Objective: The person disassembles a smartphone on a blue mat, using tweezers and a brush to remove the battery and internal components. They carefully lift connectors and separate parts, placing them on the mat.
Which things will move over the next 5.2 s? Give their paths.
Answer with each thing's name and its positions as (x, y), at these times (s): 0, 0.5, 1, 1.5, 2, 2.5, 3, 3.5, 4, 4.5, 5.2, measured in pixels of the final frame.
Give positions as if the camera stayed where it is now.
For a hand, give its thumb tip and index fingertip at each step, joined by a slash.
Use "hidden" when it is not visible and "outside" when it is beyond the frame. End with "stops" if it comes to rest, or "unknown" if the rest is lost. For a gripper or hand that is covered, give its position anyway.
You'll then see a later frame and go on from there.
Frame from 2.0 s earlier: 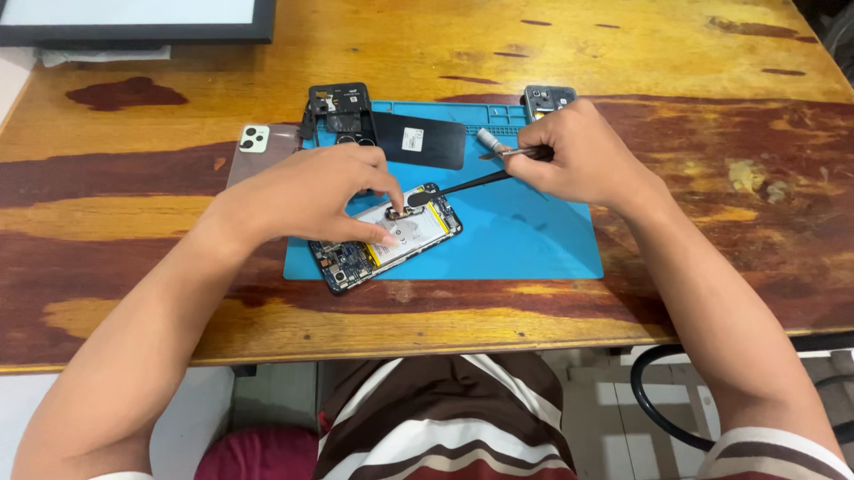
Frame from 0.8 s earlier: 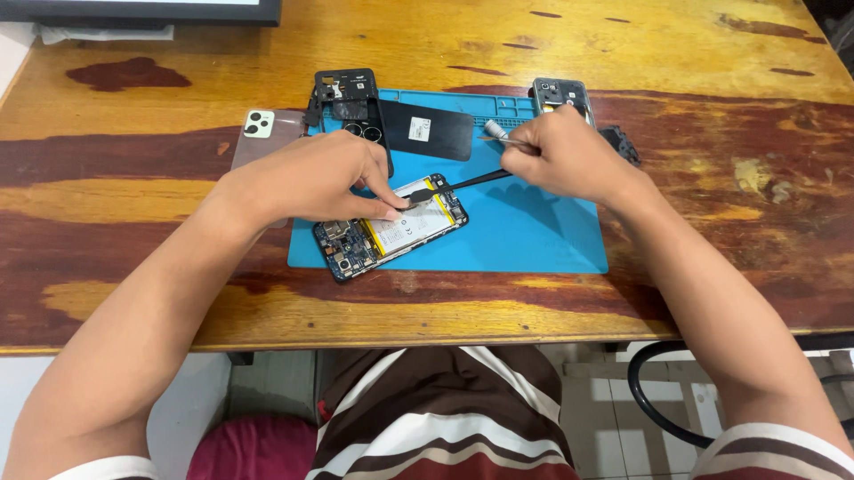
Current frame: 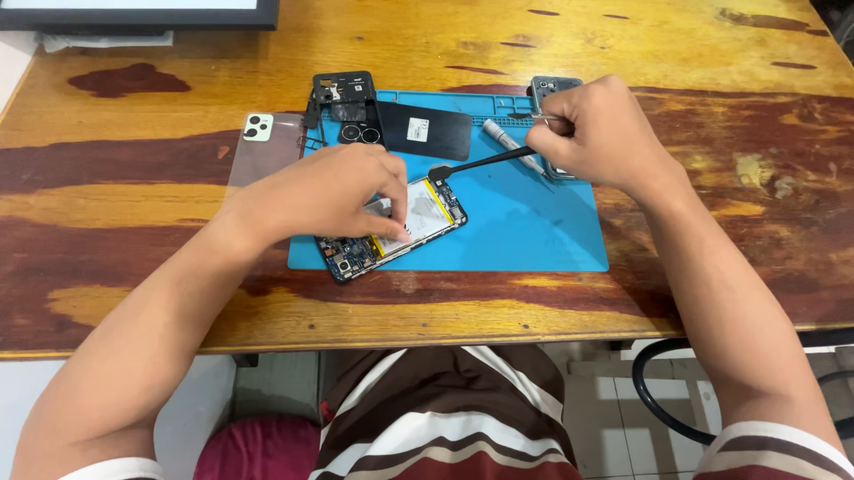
black cleaning brush: (500, 157) (496, 168) (473, 185) (472, 185) (473, 180) (472, 172) (461, 193) (503, 146) (495, 159) (474, 167) (474, 167)
thin metal pry tool: (548, 119) (541, 127) (509, 148) (507, 142) (513, 141) (520, 133) (497, 157) (545, 115) (522, 143) (511, 143) (444, 227)
small black and silver speaker module: (402, 229) (399, 214) (397, 216) (400, 213) (398, 211) (395, 215) (400, 216) (399, 230) (407, 222) (419, 226) (412, 213)
left hand: (399, 239)/(395, 221) (395, 229)/(388, 205) (374, 242)/(383, 209) (369, 246)/(377, 219) (371, 248)/(378, 225) (365, 240)/(373, 224) (376, 240)/(375, 225) (385, 232)/(384, 223) (398, 231)/(386, 216) (401, 230)/(395, 219) (404, 225)/(412, 204)
right hand: (546, 128)/(570, 136) (535, 133)/(564, 143) (507, 155)/(526, 165) (504, 154)/(523, 159) (506, 149)/(532, 156) (511, 143)/(532, 159) (486, 164)/(505, 179) (527, 116)/(558, 140) (504, 150)/(533, 153) (498, 151)/(524, 147) (430, 249)/(424, 222)

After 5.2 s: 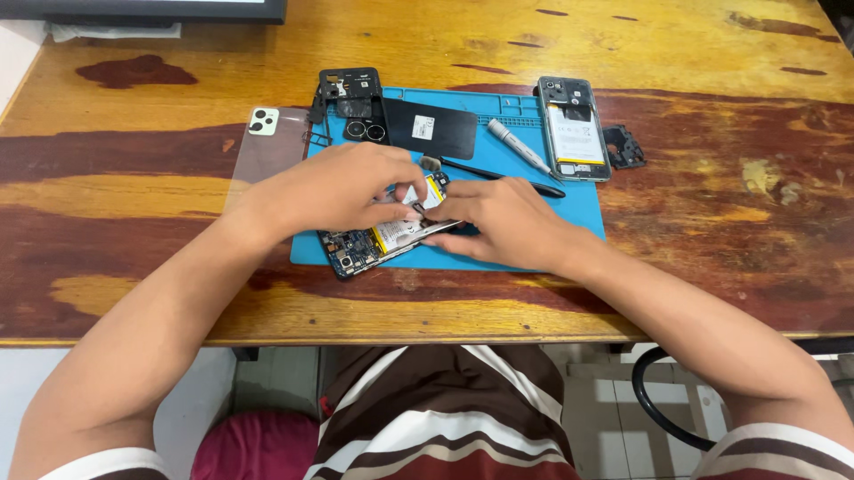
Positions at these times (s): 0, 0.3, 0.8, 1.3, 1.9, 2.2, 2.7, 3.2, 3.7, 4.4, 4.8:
thin metal pry tool: (451, 224) (450, 216) (466, 206) (499, 180) (505, 186) (503, 187) (497, 189) (479, 193) (492, 190) (477, 162) (461, 155)
small black and silver speaker module: (419, 209) (432, 209) (439, 192) (460, 188) (487, 183) stops
left hand: (411, 221)/(419, 200) (417, 215)/(411, 201) (424, 201)/(428, 188) (436, 252)/(428, 170) (417, 256)/(437, 191) (421, 244)/(427, 182) (374, 116)/(362, 75) (382, 128)/(352, 55) (384, 123)/(358, 56) (421, 233)/(433, 180) (429, 157)/(428, 114)
right hand: (436, 246)/(430, 219) (451, 228)/(445, 201) (458, 217)/(459, 202) (484, 195)/(494, 178) (493, 200)/(500, 185) (488, 204)/(496, 188) (480, 204)/(496, 186) (471, 204)/(502, 198) (476, 203)/(491, 191) (484, 168)/(474, 147) (500, 222)/(456, 172)

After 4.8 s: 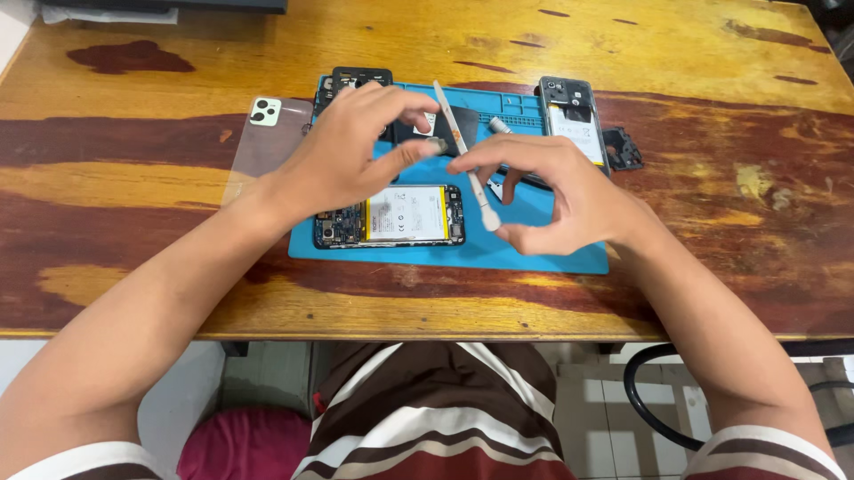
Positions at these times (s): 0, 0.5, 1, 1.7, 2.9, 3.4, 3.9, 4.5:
thin metal pry tool: (466, 155) (468, 176) (503, 188) (501, 188) (495, 197) (483, 196) (487, 193) (508, 176)
left hand: (433, 155)/(432, 112) (436, 193)/(435, 175) (428, 257)/(448, 190) (429, 258)/(449, 193) (428, 256)/(448, 191) (431, 255)/(451, 192) (428, 266)/(445, 197) (401, 252)/(426, 174)
right hand: (503, 222)/(461, 172) (476, 184)/(475, 176) (479, 203)/(512, 185) (477, 198)/(513, 187) (477, 198)/(516, 204) (475, 193)/(512, 209) (484, 194)/(523, 206) (498, 176)/(533, 187)

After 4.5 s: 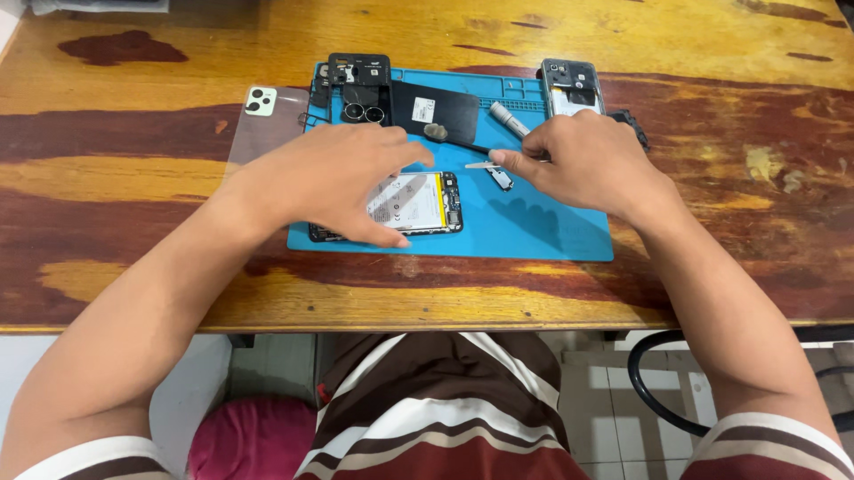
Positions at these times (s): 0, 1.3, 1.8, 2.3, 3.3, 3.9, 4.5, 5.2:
opened smartphone with white battery: (386, 207) (413, 218) (411, 217) (414, 219) (450, 221) (424, 216) stops
thin metal pry tool: (507, 163) (498, 197) (483, 206) (487, 213) (525, 180) (510, 197) (491, 215) (491, 206)
left hand: (398, 242)/(423, 161) (450, 217)/(397, 163) (450, 218)/(392, 163) (387, 293)/(436, 180) (445, 282)/(479, 201) (433, 255)/(414, 181) (436, 254)/(449, 190) (439, 256)/(457, 234)
right hand: (497, 163)/(534, 174) (522, 256)/(526, 218) (525, 274)/(510, 228) (529, 274)/(513, 226) (518, 224)/(572, 198) (510, 195)/(538, 193) (494, 215)/(531, 213) (497, 207)/(525, 201)

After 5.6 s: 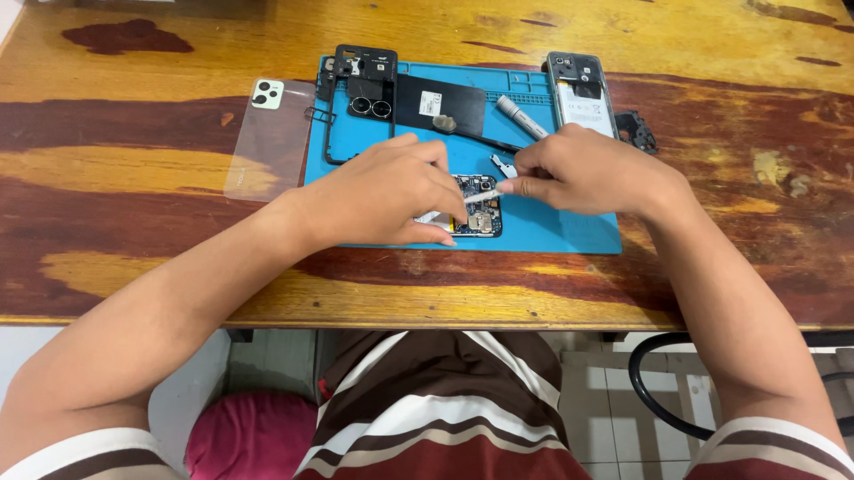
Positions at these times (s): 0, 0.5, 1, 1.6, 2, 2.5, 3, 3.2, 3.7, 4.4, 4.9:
black cleaning brush: (498, 143) (498, 143) (498, 143) (501, 139) (522, 157) (520, 189) (517, 178) (518, 181) (514, 185) (517, 170) (510, 182)
thin metal pry tool: (499, 192) (493, 186) (508, 170) (519, 139) (533, 146) (532, 162) (537, 146) (533, 146) (536, 144) (547, 126) (529, 139)
left hand: (442, 248)/(459, 225) (444, 248)/(460, 224) (440, 248)/(451, 220) (443, 251)/(453, 217) (443, 248)/(448, 216) (437, 249)/(444, 219) stops
right hand: (504, 191)/(534, 192) (501, 188)/(529, 186) (520, 178)/(539, 170) (525, 149)/(528, 133) (554, 153)/(557, 166) (529, 182)/(554, 194) (524, 174)/(560, 176) (517, 183)/(573, 168) (519, 188)/(575, 172) (530, 170)/(588, 154) (512, 182)/(563, 163)

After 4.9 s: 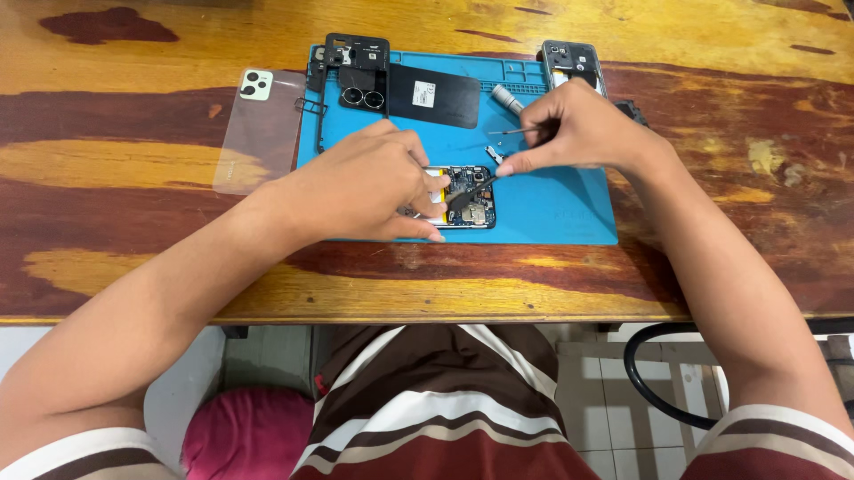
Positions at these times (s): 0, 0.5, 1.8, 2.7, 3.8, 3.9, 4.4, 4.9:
black cleaning brush: (506, 172) (505, 146) (515, 173) (525, 175) (499, 144) (498, 146) (485, 139) (485, 139)
thin metal pry tool: (524, 129) (518, 112) (522, 133) (537, 135) (504, 124) (504, 126) (512, 97) (499, 167)
left hand: (431, 246)/(439, 216) (435, 237)/(439, 207) (436, 266)/(432, 229) (439, 256)/(426, 231) (449, 239)/(478, 177) (449, 238)/(476, 172) (452, 226)/(453, 173) (453, 204)/(412, 147)
right hand: (508, 173)/(558, 153) (504, 157)/(537, 119) (519, 177)/(557, 146) (527, 178)/(571, 147) (502, 137)/(519, 132) (499, 139)/(517, 134) (512, 112)/(529, 111) (508, 168)/(511, 163)

